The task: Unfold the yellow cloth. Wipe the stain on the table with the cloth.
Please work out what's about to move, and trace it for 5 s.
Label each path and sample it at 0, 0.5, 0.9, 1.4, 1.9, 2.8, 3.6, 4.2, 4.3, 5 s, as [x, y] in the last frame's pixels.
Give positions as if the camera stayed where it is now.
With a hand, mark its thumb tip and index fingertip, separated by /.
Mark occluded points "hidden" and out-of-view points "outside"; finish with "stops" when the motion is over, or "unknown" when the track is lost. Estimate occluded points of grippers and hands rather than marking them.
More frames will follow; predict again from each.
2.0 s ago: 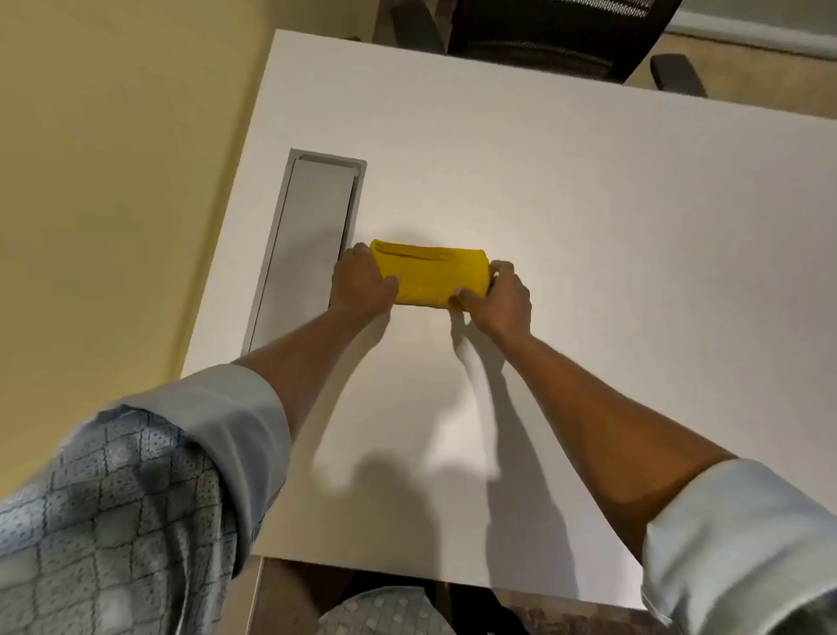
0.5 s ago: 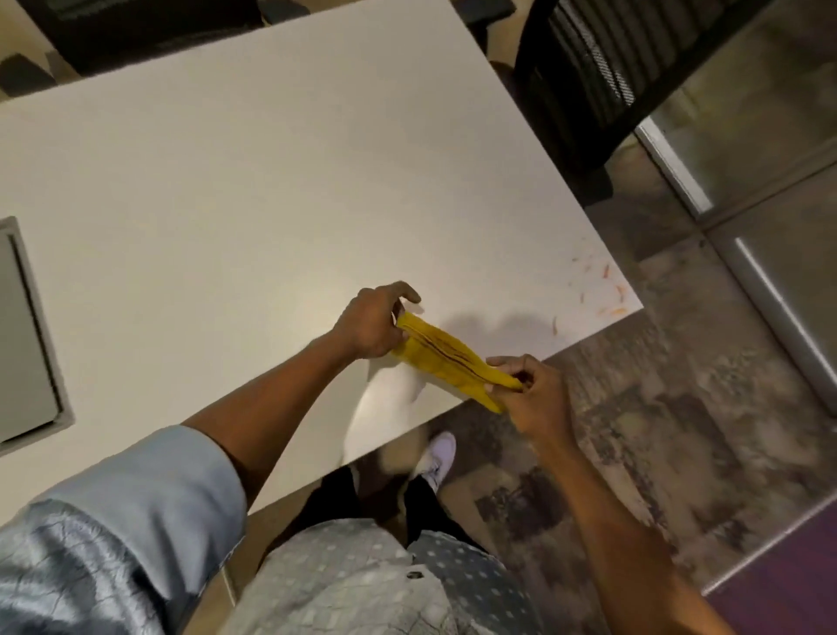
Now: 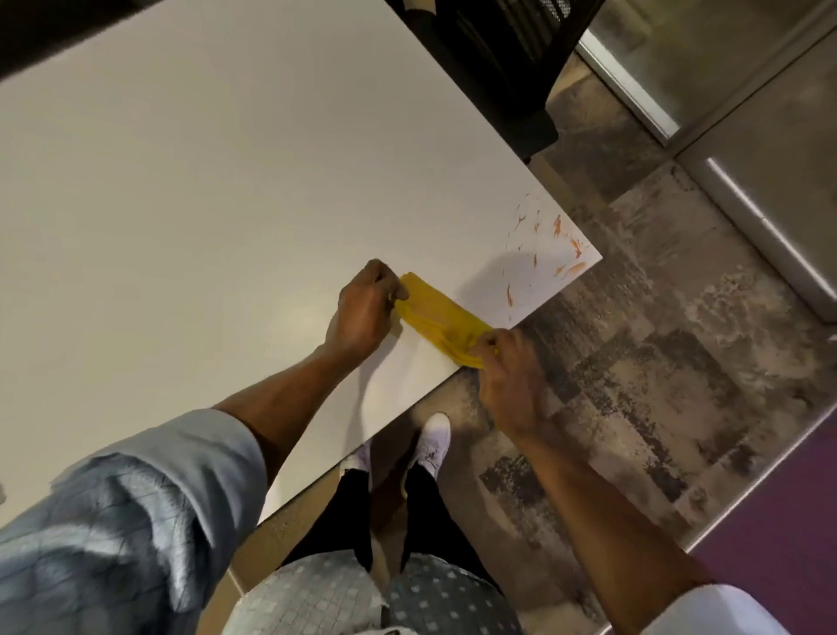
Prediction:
yellow cloth: [443, 319] [436, 324] [462, 328] [472, 322] [474, 319] [484, 315] [525, 273] [518, 274] [510, 292] [546, 255]
left hand: [375, 309]/[394, 301] [353, 284]/[368, 274] [413, 295]/[410, 262] [428, 290]/[425, 249] stops
right hand: [496, 363]/[483, 345] [400, 342]/[402, 302] [460, 364]/[457, 310] [469, 362]/[473, 309] [483, 353]/[473, 305] [475, 338]/[465, 279] [507, 285]/[508, 232] [510, 294]/[492, 241] [508, 316]/[481, 267] [535, 273]/[530, 217]

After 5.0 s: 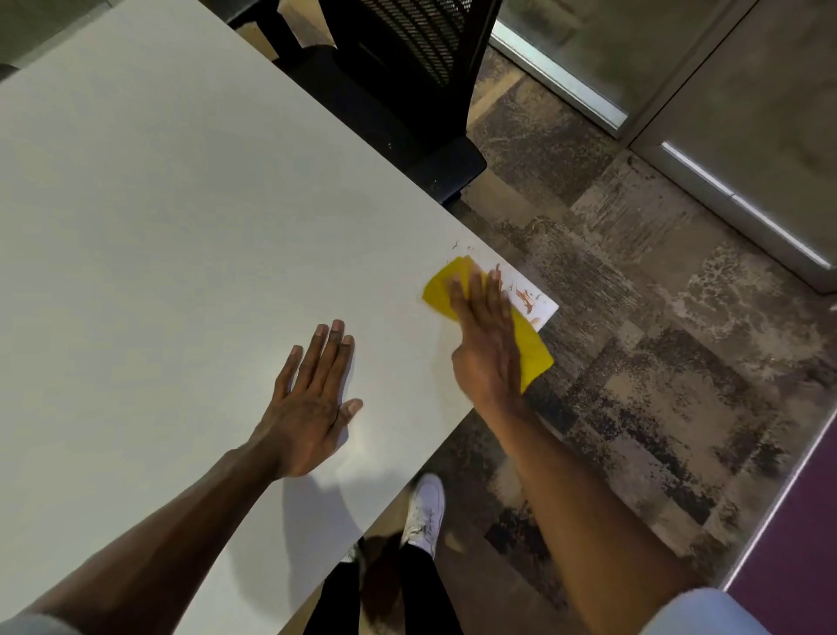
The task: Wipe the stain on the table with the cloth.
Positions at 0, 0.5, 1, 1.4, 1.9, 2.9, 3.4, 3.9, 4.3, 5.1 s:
yellow cloth: [489, 323] [488, 307] [473, 290] [443, 311] [458, 347] [466, 295] [505, 317] [483, 345] [475, 384] [543, 320]
left hand: [351, 396]/[341, 341] [352, 395]/[342, 341] [350, 396]/[341, 342] [352, 395]/[342, 341] [352, 394]/[343, 342] [351, 394]/[342, 340] [352, 395]/[343, 340] [351, 396]/[343, 341] [353, 397]/[341, 341] [474, 422]/[419, 326]
right hand: [481, 346]/[462, 279] [470, 324]/[462, 262] [456, 304]/[444, 244] [436, 328]/[405, 274] [450, 373]/[424, 304] [452, 308]/[444, 244] [477, 317]/[502, 261] [474, 377]/[470, 305] [479, 421]/[454, 353] [537, 342]/[535, 284]

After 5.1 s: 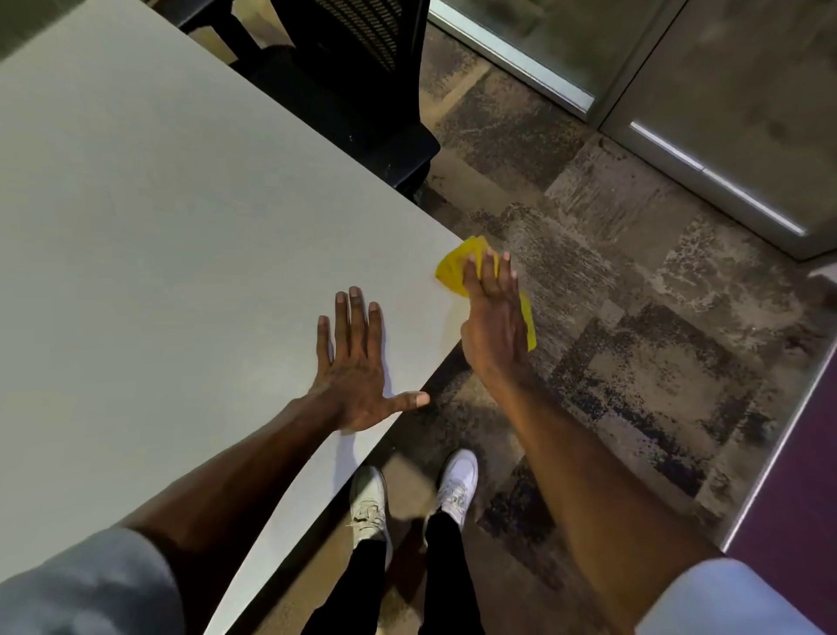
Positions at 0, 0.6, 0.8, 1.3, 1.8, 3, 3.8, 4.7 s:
yellow cloth: [490, 288] [472, 303] [451, 323] [450, 308] [424, 268] [421, 247] [440, 319] [461, 290]
left hand: [427, 392]/[370, 302] [428, 394]/[369, 304] [428, 392]/[368, 304] [428, 389]/[369, 304] [428, 389]/[368, 305] [426, 389]/[368, 304] [425, 389]/[367, 303] [382, 431]/[342, 331]
right hand: [487, 311]/[480, 253] [473, 331]/[451, 274] [465, 359]/[434, 309] [457, 335]/[415, 290] [421, 279]/[379, 246] [415, 267]/[376, 221] [448, 352]/[404, 290] [459, 311]/[440, 256]

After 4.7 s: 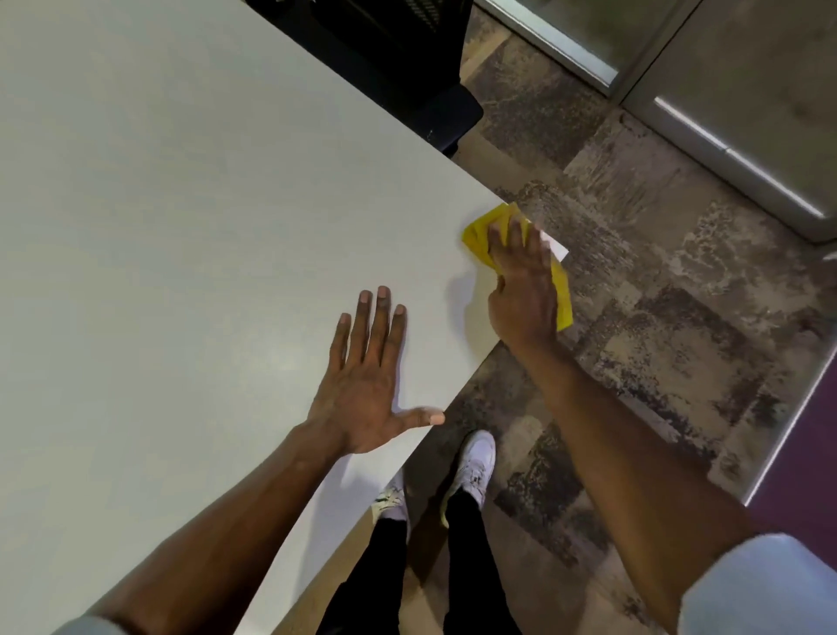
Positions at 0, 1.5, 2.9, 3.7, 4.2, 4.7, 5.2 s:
yellow cloth: [521, 263] [429, 287] [502, 314] [500, 341] [529, 315] [541, 319] [544, 315]
left hand: [444, 411]/[397, 307] [450, 397]/[364, 292] [454, 402]/[367, 298] [453, 323]/[390, 276] [489, 288]/[413, 247] [538, 284]/[414, 246] [504, 291]/[411, 249]
right hand: [519, 286]/[499, 227] [427, 314]/[383, 257] [494, 345]/[490, 268] [506, 343]/[527, 308] [533, 319]/[546, 286] [544, 335]/[556, 298] [548, 332]/[561, 293]

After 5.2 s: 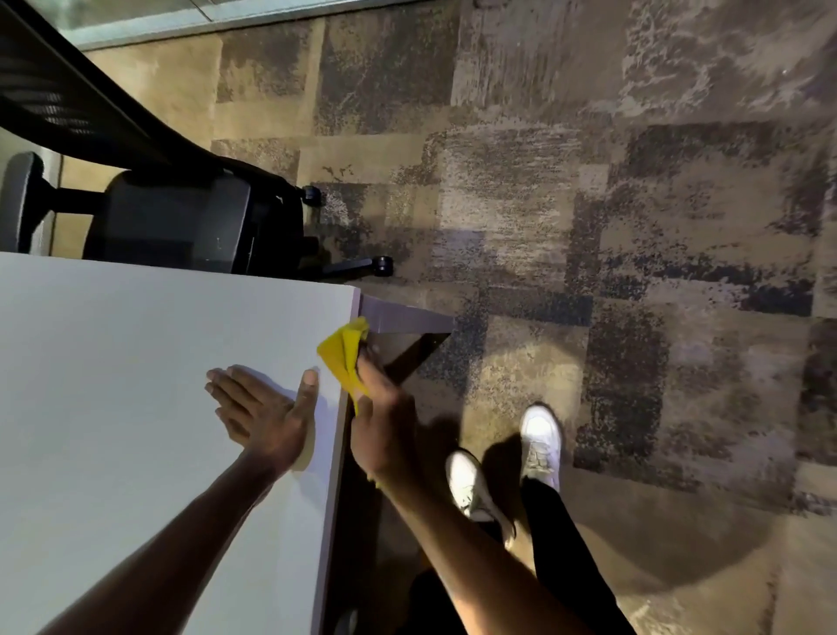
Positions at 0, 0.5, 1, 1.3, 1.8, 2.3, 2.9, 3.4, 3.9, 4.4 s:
yellow cloth: [352, 376] [360, 374] [393, 291] [371, 282] [364, 292] [244, 273] [344, 293] [224, 282] [278, 289] [237, 287]
left hand: [311, 370]/[232, 374] [316, 367]/[236, 369] [306, 363]/[230, 364] [304, 357]/[235, 367] [301, 350]/[232, 366] [308, 360]/[228, 365] [312, 363]/[229, 365] [297, 360]/[228, 370] [308, 367]/[230, 369] [304, 368]/[222, 372]
right hand: [367, 388]/[360, 339] [357, 367]/[354, 335] [387, 291]/[359, 285] [380, 283]/[338, 276] [378, 287]/[349, 285] [249, 270]/[216, 276] [379, 285]/[338, 281] [245, 273]/[204, 272] [333, 282]/[253, 286] [268, 280]/[206, 289]

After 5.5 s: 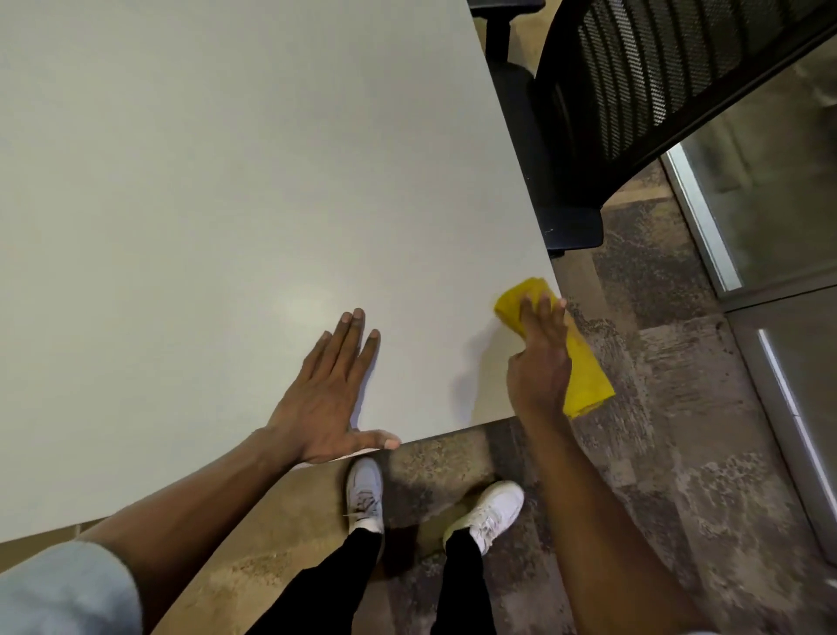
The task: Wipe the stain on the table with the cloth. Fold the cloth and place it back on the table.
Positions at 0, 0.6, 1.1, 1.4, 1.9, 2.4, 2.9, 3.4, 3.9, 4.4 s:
yellow cloth: [556, 347] [481, 400] [502, 394] [472, 433] [452, 527] [414, 577] [84, 634] outside outside outside
left hand: [401, 438]/[372, 329] [399, 442]/[364, 324] [405, 445]/[360, 320] [406, 452]/[368, 333] [400, 513]/[411, 480] [345, 528]/[318, 544] outside outside outside outside
right hand: [536, 362]/[530, 302] [482, 426]/[438, 369] [483, 421]/[465, 357] [458, 456]/[421, 407] [474, 530]/[446, 496] [427, 634]/[460, 525] [206, 592]/[220, 563] outside outside outside

